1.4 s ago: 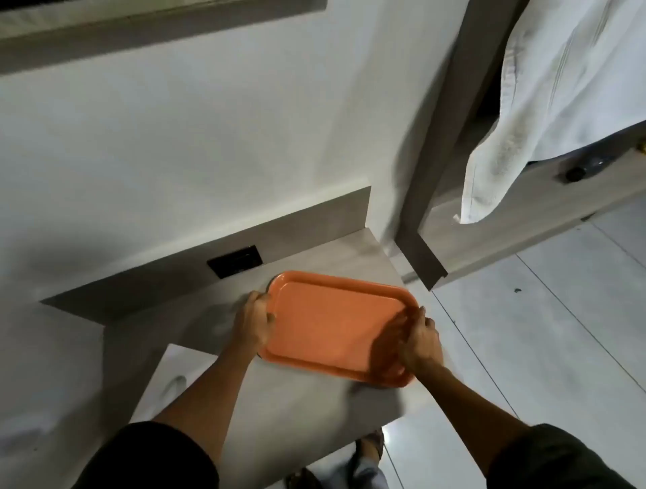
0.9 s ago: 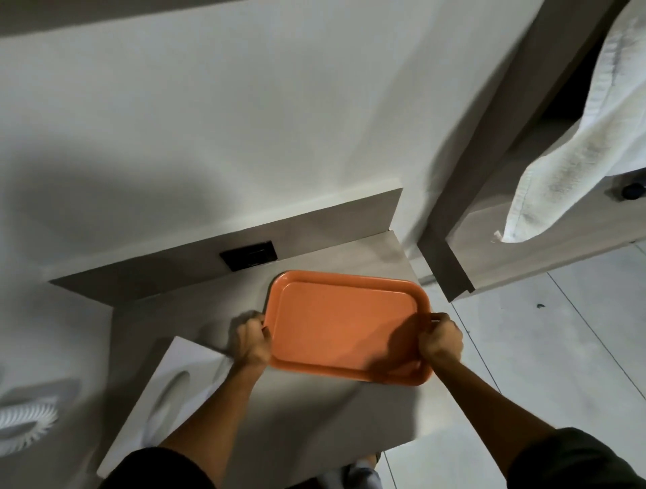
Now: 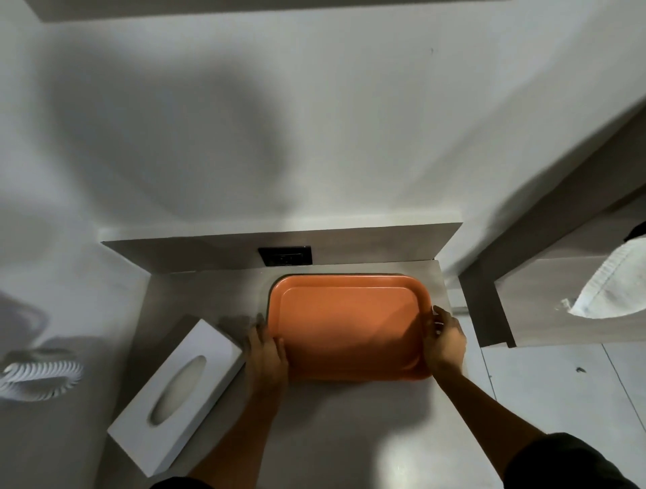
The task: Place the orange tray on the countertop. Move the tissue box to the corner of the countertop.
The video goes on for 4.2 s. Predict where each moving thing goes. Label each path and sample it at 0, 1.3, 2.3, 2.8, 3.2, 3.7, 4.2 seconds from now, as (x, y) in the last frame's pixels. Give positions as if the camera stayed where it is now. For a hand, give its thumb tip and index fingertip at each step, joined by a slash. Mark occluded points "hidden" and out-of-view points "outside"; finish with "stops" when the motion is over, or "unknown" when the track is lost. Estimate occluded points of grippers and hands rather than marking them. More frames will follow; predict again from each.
orange plastic tray: (349, 327) (346, 310) stops
white tissue box: (178, 393) (178, 393) (134, 404) (120, 349) (132, 318) (133, 318) (118, 324)
left hand: (279, 337)/(260, 319) (322, 396)/(312, 356) (195, 425)/(160, 371) (187, 368)/(133, 338) (193, 330)/(136, 311) (196, 327)/(138, 311) (181, 364)/(146, 341)
right hand: (431, 318)/(434, 312) (366, 398)/(371, 363) (230, 424)/(238, 380) (223, 424)/(233, 377) (223, 425)/(234, 377) (224, 424)/(235, 377) (187, 337)/(200, 303)

